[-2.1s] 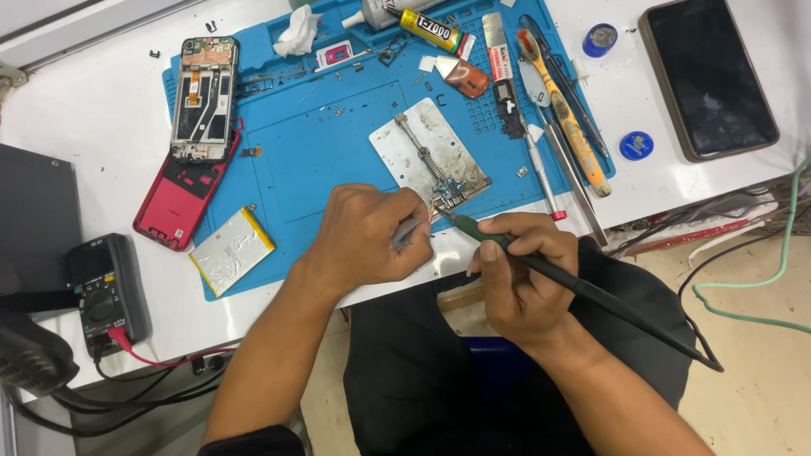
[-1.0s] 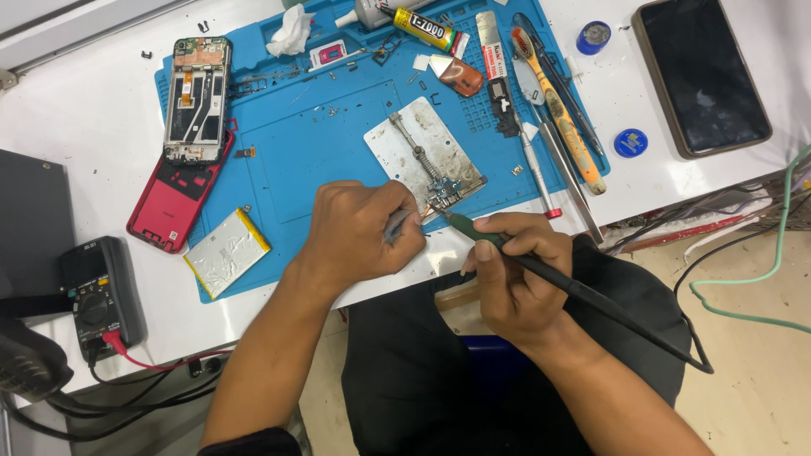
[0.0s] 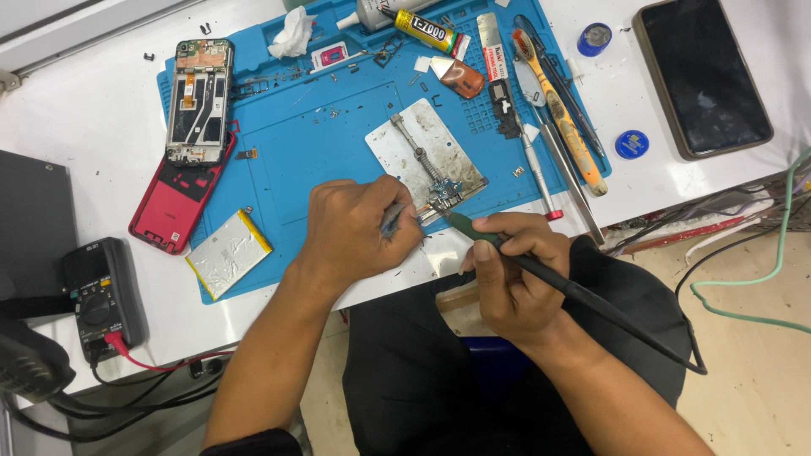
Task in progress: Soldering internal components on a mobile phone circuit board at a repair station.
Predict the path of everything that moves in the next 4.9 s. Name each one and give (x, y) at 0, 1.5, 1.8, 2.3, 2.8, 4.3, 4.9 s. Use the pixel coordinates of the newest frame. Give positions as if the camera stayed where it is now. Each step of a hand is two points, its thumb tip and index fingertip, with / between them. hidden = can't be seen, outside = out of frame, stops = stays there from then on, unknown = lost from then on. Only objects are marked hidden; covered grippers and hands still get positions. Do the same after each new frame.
left hand: (411, 203)/(404, 208) (413, 202)/(408, 197) (411, 204)/(409, 195) (408, 203)/(408, 200) (405, 194)/(406, 191) (414, 212)/(411, 212) (412, 206)/(409, 207)

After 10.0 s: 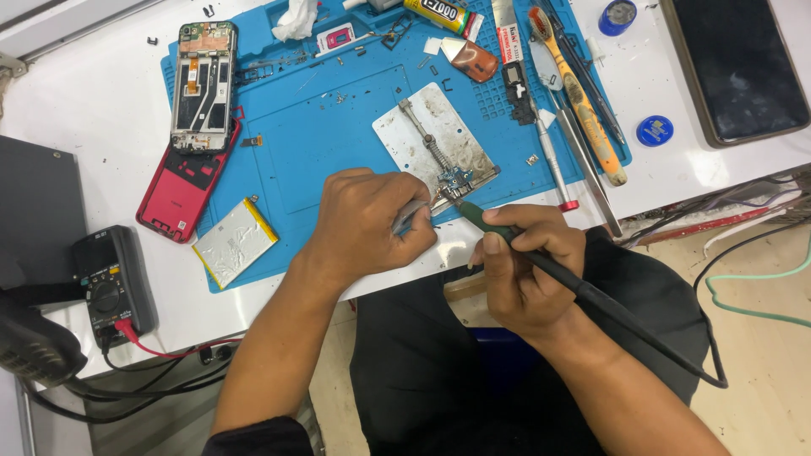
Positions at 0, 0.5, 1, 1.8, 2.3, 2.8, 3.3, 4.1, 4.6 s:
grey bundle of solder wire: (407, 215) (408, 209) (407, 210) (407, 208) (406, 206) (405, 205) (403, 206) (393, 202) (393, 200)
left hand: (432, 206)/(430, 203) (430, 198)/(426, 199) (431, 198)/(428, 198) (426, 196)/(422, 197) (425, 196)/(421, 196) (424, 195)/(421, 196) (424, 195)/(421, 196) (410, 188)/(412, 187) (409, 188)/(410, 187)

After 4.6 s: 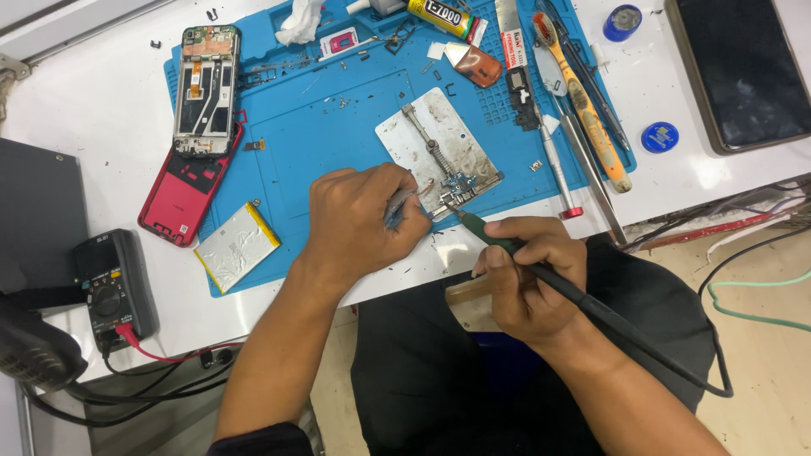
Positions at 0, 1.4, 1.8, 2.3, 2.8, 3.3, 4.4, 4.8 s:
grey bundle of solder wire: (395, 206) (409, 217) (408, 217) (408, 222) (409, 224) (410, 225) (406, 215) (406, 206)
left hand: (412, 194)/(413, 193) (429, 204)/(426, 204) (427, 204)/(426, 205) (432, 212)/(430, 211) (435, 215)/(433, 211) (435, 215)/(433, 212) (430, 204)/(428, 205) (427, 195)/(429, 192)

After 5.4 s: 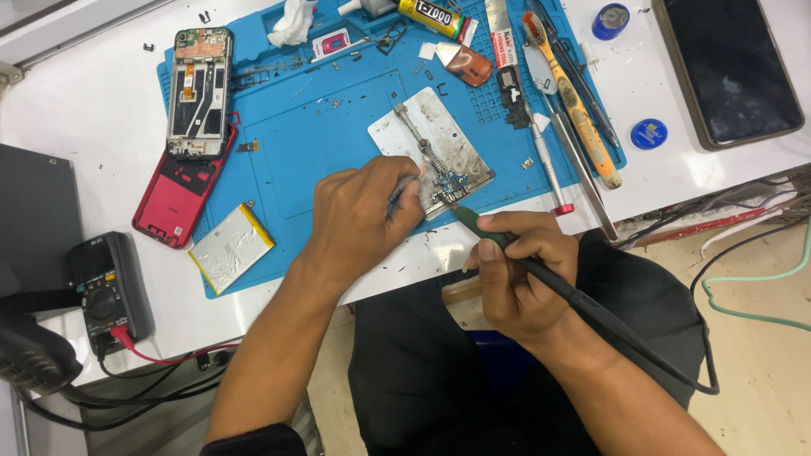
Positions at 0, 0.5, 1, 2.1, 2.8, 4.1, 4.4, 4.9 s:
grey bundle of solder wire: (399, 190) (396, 206) (396, 209) (393, 212) (392, 212) (397, 215) stops
left hand: (418, 178)/(415, 173) (418, 192)/(417, 194) (417, 197)/(416, 198) stops

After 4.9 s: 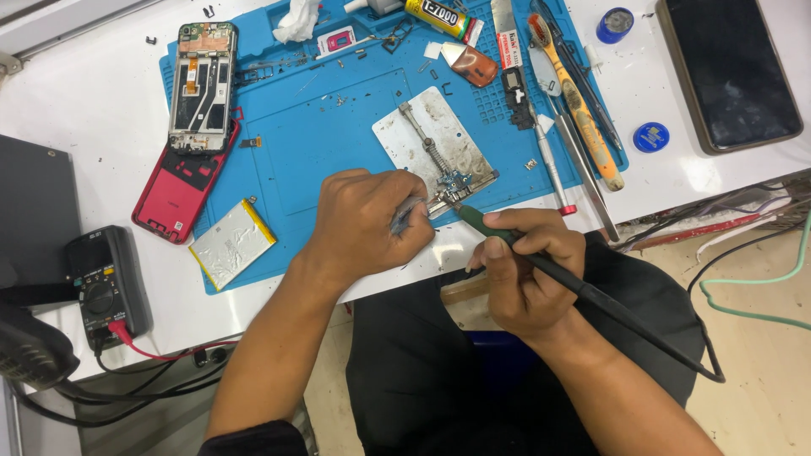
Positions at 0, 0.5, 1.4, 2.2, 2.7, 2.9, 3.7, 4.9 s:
left hand: (423, 200)/(422, 201) (425, 204)/(424, 203) (434, 216)/(433, 213) (432, 215)/(432, 213) (429, 210)/(427, 209) (427, 207)/(424, 206) (434, 212)/(430, 208) (437, 216)/(434, 213)

